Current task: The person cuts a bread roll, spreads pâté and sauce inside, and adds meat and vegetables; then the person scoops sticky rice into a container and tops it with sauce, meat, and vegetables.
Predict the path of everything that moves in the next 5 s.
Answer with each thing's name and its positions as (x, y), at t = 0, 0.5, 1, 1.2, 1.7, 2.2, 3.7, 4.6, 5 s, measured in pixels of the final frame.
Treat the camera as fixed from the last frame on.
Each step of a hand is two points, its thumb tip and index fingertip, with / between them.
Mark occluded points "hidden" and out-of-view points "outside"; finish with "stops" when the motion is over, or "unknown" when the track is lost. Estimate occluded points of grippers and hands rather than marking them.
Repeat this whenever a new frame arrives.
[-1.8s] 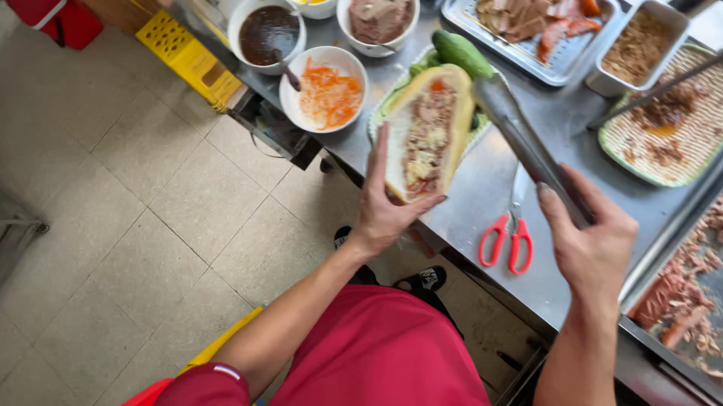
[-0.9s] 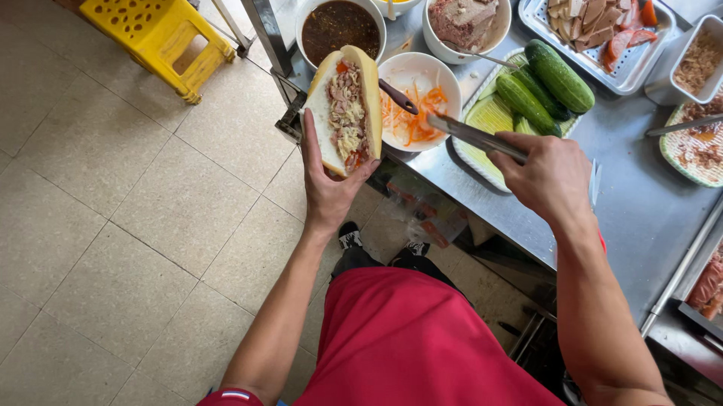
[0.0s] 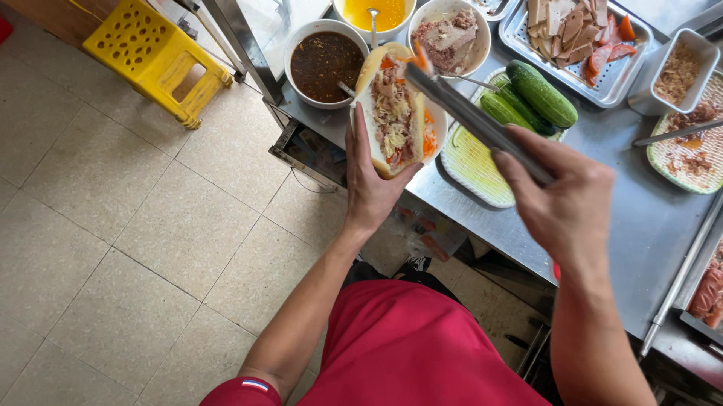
filled bread roll: (391, 111) (384, 81) (388, 93) (389, 92) (343, 109) (302, 138) (329, 86) (293, 101) (324, 121)
metal tongs: (477, 122) (463, 159) (468, 133) (463, 145) (466, 118) (396, 131) (400, 140) stops
sauce ladle with brown handle: (349, 90) (349, 90) (349, 90) (349, 90) (349, 90) (349, 90) (414, 76) (386, 52) (366, 99)
bunch of shredded pickled carrot and radish: (419, 60) (389, 95) (385, 97) (388, 93) (343, 112) (305, 138) (335, 97) (297, 104) (324, 125)
left hand: (420, 165)/(353, 105) (422, 139)/(348, 80) (428, 153)/(349, 91) (426, 156)/(345, 95) (384, 165)/(302, 114) (345, 191)/(263, 146) (372, 118)/(282, 57) (338, 159)/(258, 104) (344, 186)/(286, 122)
right hand: (502, 160)/(516, 128) (486, 196)/(499, 160) (491, 175)/(502, 139) (486, 188)/(495, 155) (478, 169)/(495, 140) (394, 146)/(414, 115) (555, 109)/(543, 112) (479, 103)/(477, 90) (393, 127)/(398, 113)

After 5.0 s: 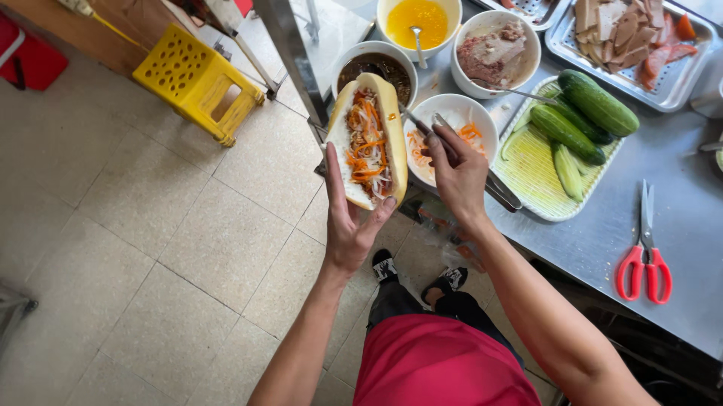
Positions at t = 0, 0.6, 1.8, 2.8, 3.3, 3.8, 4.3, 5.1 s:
filled bread roll: (368, 141) outside outside hidden hidden hidden hidden hidden
sauce ladle with brown handle: (412, 118) (504, 171) hidden hidden hidden hidden hidden hidden
bunch of shredded pickled carrot and radish: (366, 144) outside hidden hidden hidden hidden hidden hidden
left hand: (392, 204)/(330, 144) outside outside outside outside outside outside outside
right hand: (431, 140)/(435, 125) outside outside outside outside outside outside unknown

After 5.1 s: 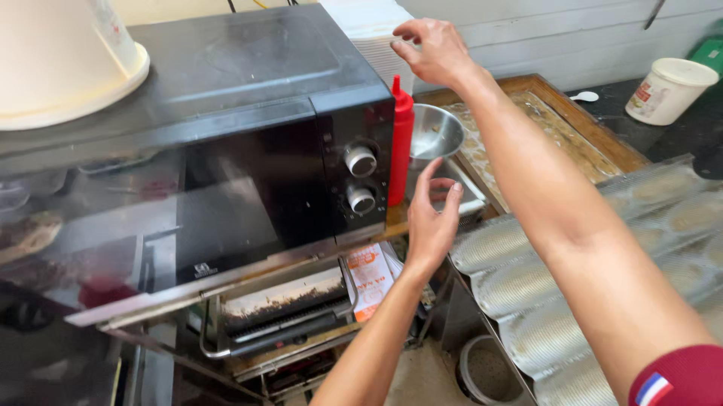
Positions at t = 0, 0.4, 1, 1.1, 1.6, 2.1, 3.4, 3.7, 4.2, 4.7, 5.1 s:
white foam clamshell container: (367, 16) (361, 24) (572, 193) (689, 322) outside outside outside outside stops
red cooler lid: outside outside outside outside outside outside (520, 318) stops
left hand: (462, 189)/(442, 158) (469, 171)/(469, 157) (563, 264)/(572, 251) (641, 338)/(648, 324) outside outside outside outside outside outside outside
right hand: (396, 49)/(399, 36) (373, 52)/(375, 30) (719, 256)/(692, 268) outside outside outside outside outside outside outside outside

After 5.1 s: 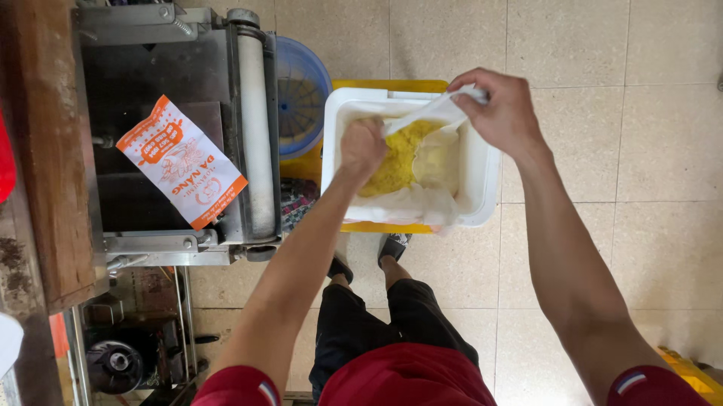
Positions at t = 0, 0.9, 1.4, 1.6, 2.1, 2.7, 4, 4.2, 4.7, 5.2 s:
white foam clamshell container: (8, 342) (8, 342) (8, 342) (8, 342) (8, 342) (8, 342) (371, 234) (362, 177) outside (152, 31)
white mesh cloth: (416, 169) (383, 198) (393, 248) (390, 241) (392, 232) (452, 344) stops
left hand: (378, 132)/(383, 124) (330, 213)/(331, 212) (283, 300)/(287, 297) (372, 289)/(358, 283) (452, 312)/(449, 309) (276, 390)/(261, 359) (329, 269)/(323, 241) (309, 201)/(306, 182) outside (12, 20)/(32, 26)
right hand: (457, 100)/(455, 91) (387, 191)/(384, 183) (460, 243)/(463, 237) (445, 250)/(449, 244) (482, 266)/(486, 262) (479, 237)/(472, 225) (484, 167)/(457, 165) (443, 91)/(419, 98) outside outside

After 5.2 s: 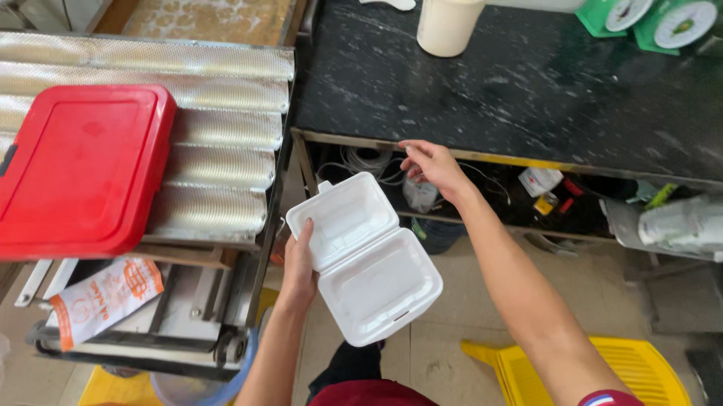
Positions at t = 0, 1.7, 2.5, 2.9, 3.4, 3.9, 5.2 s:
white foam clamshell container: (361, 257) outside outside outside outside outside outside
white plastic rice paddle: (393, 3) hidden outside outside outside outside outside
left hand: (310, 223)/(320, 216) outside outside outside outside outside outside

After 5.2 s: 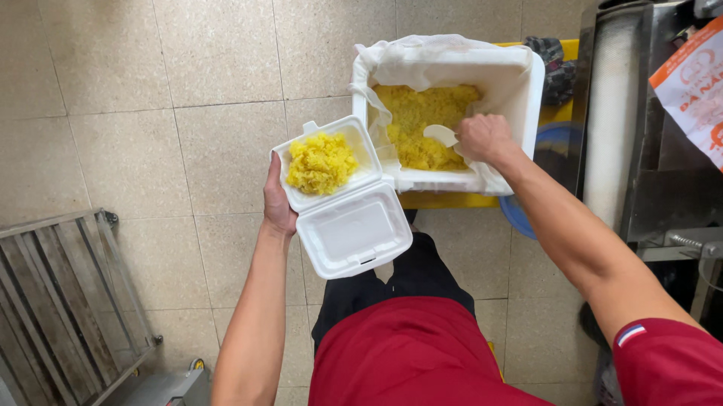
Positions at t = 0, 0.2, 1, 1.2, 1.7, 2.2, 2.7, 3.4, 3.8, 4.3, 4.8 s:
white foam clamshell container: (342, 197) (351, 203) (370, 184) (410, 169) (404, 167) (270, 146) (272, 11) outside outside outside outside
red cooler lid: outside outside outside outside outside outside outside outside outside outside (585, 267)
white plastic rice paddle: (443, 136) (434, 144) (439, 118) (430, 104) (432, 69) (461, 76) (443, 163) (443, 163) (443, 163) (443, 163) hidden
large scoop of yellow sticky rice: (321, 162) (330, 171) (345, 153) (378, 136) (369, 131) (228, 107) outside outside outside outside outside
small scoop of yellow sticky rice: hidden hidden (430, 124) (422, 114) (406, 109) (262, 80) outside outside outside outside outside
left hand: (275, 152)/(311, 143) (285, 162)/(316, 151) (300, 145)/(335, 131) (330, 128)/(366, 111) (323, 129)/(362, 107) (164, 113)/(215, 84) outside outside outside outside outside
right hand: (461, 138)/(463, 134) (453, 145)/(448, 140) (469, 134)/(463, 133) (475, 130)/(467, 109) (463, 154)/(451, 111) (440, 101)/(445, 85) (287, 130)/(290, 100) outside outside outside (525, 247)/(510, 251)

